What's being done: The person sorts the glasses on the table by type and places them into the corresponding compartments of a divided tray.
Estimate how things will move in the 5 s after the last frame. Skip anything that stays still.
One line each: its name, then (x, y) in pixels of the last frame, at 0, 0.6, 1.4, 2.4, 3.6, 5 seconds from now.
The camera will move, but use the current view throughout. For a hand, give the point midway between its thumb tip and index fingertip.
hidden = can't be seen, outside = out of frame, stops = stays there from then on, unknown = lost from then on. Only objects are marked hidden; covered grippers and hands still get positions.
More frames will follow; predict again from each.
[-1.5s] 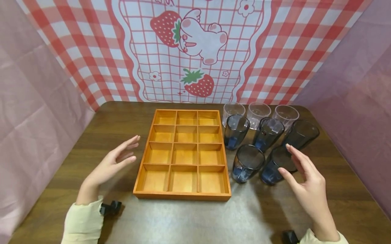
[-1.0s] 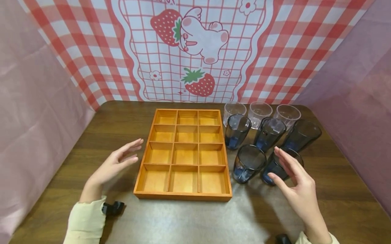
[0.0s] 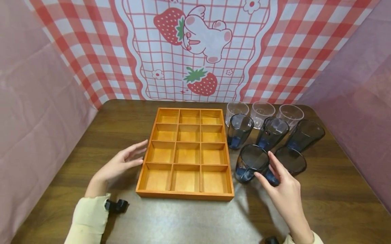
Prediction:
dark blue-gray glass: (251, 163) (251, 163) (249, 163) (246, 148) (194, 129) (166, 120)
right hand: (266, 162) (262, 161) (257, 161) (254, 147) (202, 123) (173, 113)

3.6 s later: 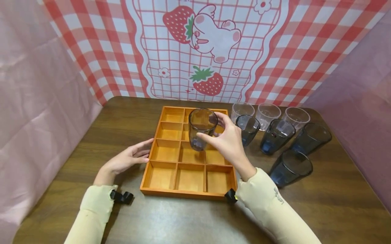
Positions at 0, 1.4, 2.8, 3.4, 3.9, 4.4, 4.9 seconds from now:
dark blue-gray glass: (202, 129) (172, 119) (170, 124) stops
right hand: (209, 123) (179, 112) (175, 121) (181, 117) (191, 120) (207, 126) (225, 135)

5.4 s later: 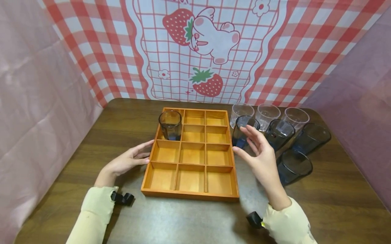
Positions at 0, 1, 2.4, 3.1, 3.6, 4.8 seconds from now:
dark blue-gray glass: (293, 167) (293, 167) (290, 168) (281, 158) (267, 148) (215, 126)
right hand: (243, 136) (293, 145) (298, 163) (286, 153) (273, 143) (222, 118)

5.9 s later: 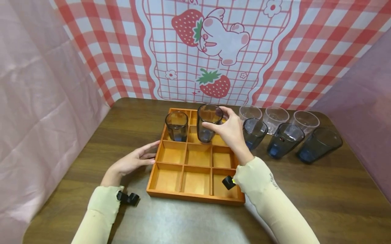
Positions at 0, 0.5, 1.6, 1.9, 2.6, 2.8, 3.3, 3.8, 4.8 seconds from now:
right hand: (214, 115) (212, 116) (208, 123) (208, 122) (214, 118) (215, 118) (218, 123) (231, 127) (253, 122)

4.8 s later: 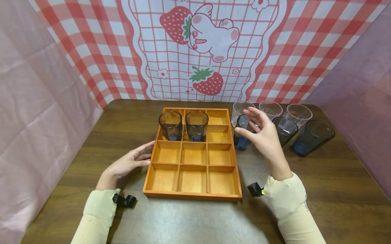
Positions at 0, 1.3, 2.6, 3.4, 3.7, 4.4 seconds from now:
dark blue-gray glass: (244, 131) (244, 131) (246, 129) (250, 121) (246, 120) (236, 121)
right hand: (245, 118) (254, 118) (251, 124) (254, 115) (252, 114) (243, 117)

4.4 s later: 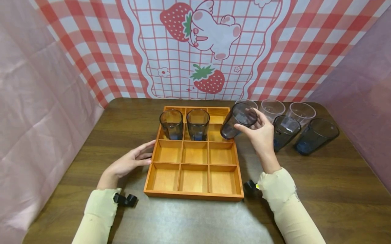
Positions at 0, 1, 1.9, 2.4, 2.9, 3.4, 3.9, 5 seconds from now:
dark blue-gray glass: (238, 121) (231, 123) (225, 126) stops
right hand: (245, 116) (237, 118) (229, 121) (229, 120) (237, 119) (248, 119) (268, 116) (293, 127)

